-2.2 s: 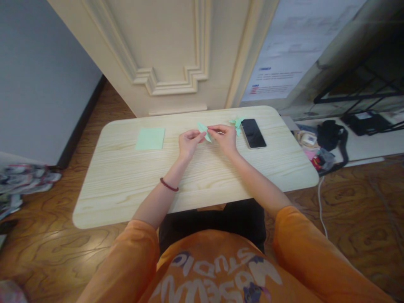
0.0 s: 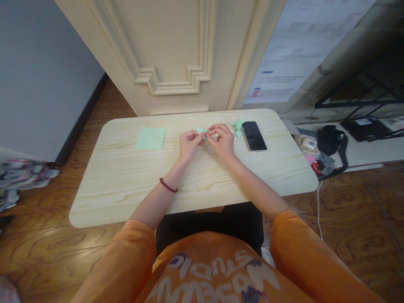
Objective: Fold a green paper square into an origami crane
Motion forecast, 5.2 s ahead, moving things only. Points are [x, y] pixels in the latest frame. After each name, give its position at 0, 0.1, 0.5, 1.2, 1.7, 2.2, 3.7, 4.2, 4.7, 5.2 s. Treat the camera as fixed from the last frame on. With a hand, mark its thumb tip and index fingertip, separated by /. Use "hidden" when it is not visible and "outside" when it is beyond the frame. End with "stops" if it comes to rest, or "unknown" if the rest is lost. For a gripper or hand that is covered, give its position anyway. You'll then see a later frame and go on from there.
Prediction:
left hand: [207, 131]/[202, 136] [206, 130]/[201, 136] [207, 131]/[202, 135] [206, 132]/[202, 135] [207, 133]/[204, 136] [206, 133]/[203, 136] [207, 138]/[201, 131] [208, 138]/[200, 131] [209, 137]/[201, 133] [210, 140]/[202, 135]

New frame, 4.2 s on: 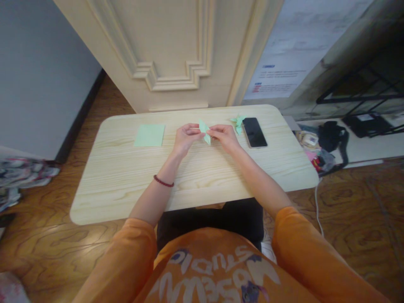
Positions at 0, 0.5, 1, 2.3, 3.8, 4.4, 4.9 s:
left hand: [207, 135]/[200, 128] [208, 133]/[200, 129] [210, 137]/[202, 131] [204, 132]/[197, 129] [208, 131]/[203, 131] [205, 132]/[201, 131] [200, 126]/[201, 128]

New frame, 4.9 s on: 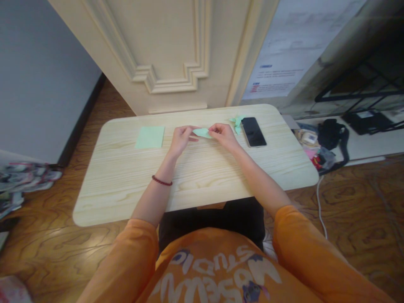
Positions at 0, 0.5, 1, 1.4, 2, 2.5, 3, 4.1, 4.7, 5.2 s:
left hand: [199, 127]/[200, 129] [204, 133]/[198, 126] [206, 134]/[197, 126] [205, 132]/[196, 125] [206, 132]/[201, 127] [205, 130]/[201, 128] stops

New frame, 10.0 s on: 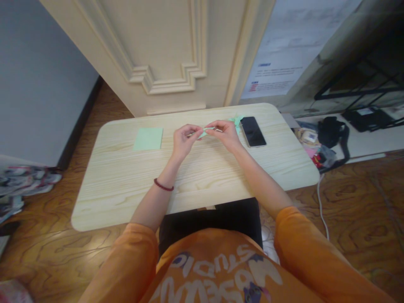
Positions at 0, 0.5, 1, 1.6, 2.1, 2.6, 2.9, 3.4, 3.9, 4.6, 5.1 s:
left hand: [206, 130]/[201, 132] [207, 132]/[202, 133] [207, 132]/[202, 133] [203, 134]/[200, 135] [200, 134]/[197, 135] [206, 135]/[202, 135] [206, 136]/[201, 136] [197, 128]/[194, 128] [205, 133]/[200, 131] stops

